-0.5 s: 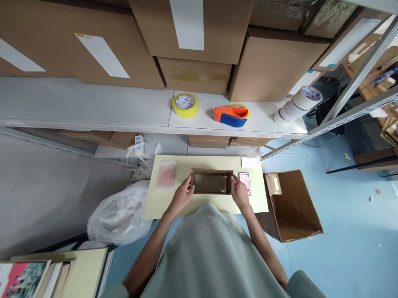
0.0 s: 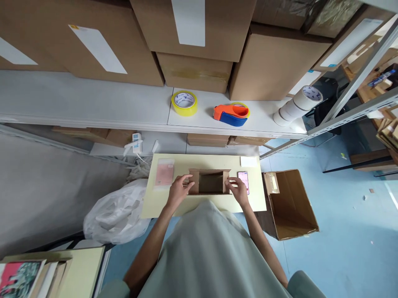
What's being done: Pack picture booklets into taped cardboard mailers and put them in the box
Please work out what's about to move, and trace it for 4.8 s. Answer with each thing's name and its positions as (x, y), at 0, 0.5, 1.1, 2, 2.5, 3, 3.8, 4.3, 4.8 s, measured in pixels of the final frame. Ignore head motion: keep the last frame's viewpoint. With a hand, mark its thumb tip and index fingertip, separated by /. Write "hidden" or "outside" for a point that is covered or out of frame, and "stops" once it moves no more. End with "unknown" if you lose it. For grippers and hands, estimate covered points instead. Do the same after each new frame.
small brown cardboard mailer box: (210, 182) (210, 182) (209, 183) (208, 182) (209, 181) (209, 182) (209, 182) (207, 185) (204, 189)
left hand: (193, 182)/(192, 176) (193, 181)/(193, 177) (194, 183)/(187, 167) (195, 182)/(194, 179) (204, 181)/(196, 178) (195, 179)/(194, 179) (194, 179)/(194, 179) (192, 176)/(193, 173) (201, 144)/(207, 141)
right hand: (227, 180)/(227, 179) (226, 179)/(227, 180) (226, 183)/(229, 179) (226, 180)/(226, 179) (216, 180)/(221, 178) (227, 179)/(226, 178) (225, 180)/(223, 178) (224, 176)/(224, 175) (225, 122)/(231, 110)

